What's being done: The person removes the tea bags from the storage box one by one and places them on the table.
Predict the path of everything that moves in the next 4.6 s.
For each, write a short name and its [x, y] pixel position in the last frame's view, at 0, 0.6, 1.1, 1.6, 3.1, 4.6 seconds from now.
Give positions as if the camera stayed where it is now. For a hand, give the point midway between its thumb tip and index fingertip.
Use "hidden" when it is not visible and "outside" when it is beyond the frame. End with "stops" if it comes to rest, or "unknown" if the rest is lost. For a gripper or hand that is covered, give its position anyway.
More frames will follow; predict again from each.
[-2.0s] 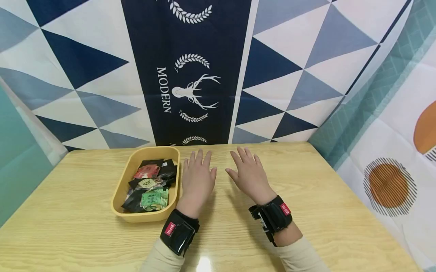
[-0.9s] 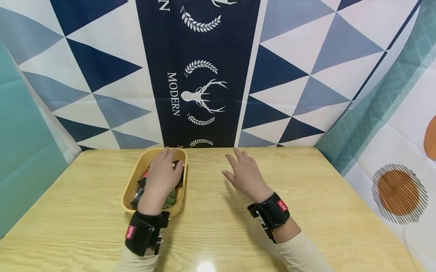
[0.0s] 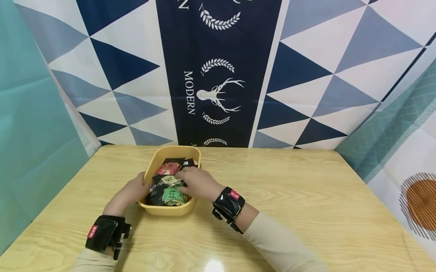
green-label tea bag: [170, 196] [172, 197] [176, 196] [198, 165] [218, 162] [219, 161]
right hand: [183, 184] [179, 194] [182, 191] [204, 161] [234, 160] [186, 164]

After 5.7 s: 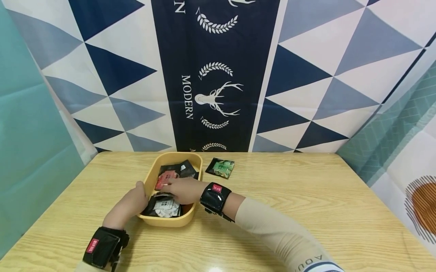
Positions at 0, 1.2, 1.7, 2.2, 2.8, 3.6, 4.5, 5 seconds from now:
pale-yellow-label tea bag: [163, 195] [185, 186] [224, 184] [244, 163] [242, 169] stops
right hand: [173, 194] [191, 183] [225, 177] [252, 164] [255, 170] [253, 173] [237, 163] [200, 173]

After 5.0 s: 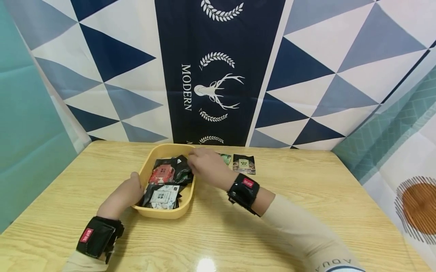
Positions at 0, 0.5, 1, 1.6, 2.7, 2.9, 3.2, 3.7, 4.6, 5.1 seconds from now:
white and black tea bag: [161, 196] [161, 196] [159, 197] [162, 194] [217, 167] [230, 167] [247, 160] [266, 152] [269, 161] [267, 163]
right hand: [198, 166] [173, 188] [169, 194] [172, 193] [224, 167] [235, 165] [253, 156] [274, 147] [279, 155] [278, 163]

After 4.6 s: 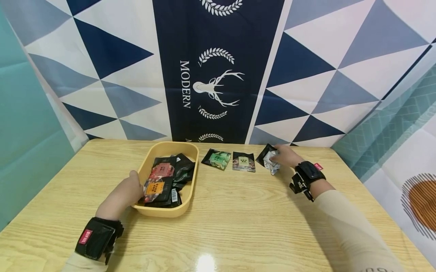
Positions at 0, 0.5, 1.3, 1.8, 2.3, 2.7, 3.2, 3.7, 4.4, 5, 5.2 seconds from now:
orange-label tea bag: [156, 189] [156, 189] [156, 189] [156, 189] [156, 189] [156, 189] [153, 191] [154, 188] [162, 182] [161, 178] [169, 174]
right hand: [279, 152] [278, 160] [279, 156] [261, 148] [208, 162] [170, 184] [162, 193] [164, 186] [171, 182] [170, 175] [179, 172]

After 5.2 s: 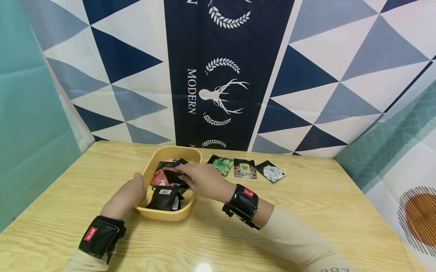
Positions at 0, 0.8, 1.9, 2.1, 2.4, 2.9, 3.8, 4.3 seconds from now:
orange-label tea bag: [175, 178] [230, 167] [298, 166] [298, 170] [297, 172] [298, 175] [303, 177] [303, 177]
right hand: [183, 176] [237, 166] [311, 167] [311, 170] [310, 175] [308, 182] [222, 164] [181, 189]

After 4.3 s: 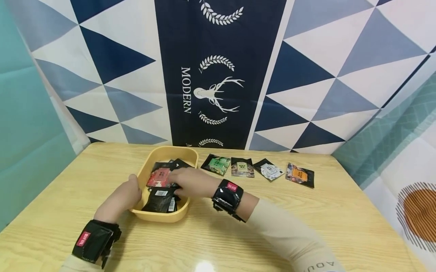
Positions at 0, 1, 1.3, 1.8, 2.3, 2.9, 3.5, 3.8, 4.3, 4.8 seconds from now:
white and black tea bag: [159, 199] [151, 204] [152, 199] [155, 197] [164, 182] [206, 177] [219, 189] [213, 191] [209, 189] [206, 190]
right hand: [177, 190] [158, 203] [160, 201] [162, 200] [169, 178] [208, 171] [223, 178] [217, 182] [214, 181] [214, 186]

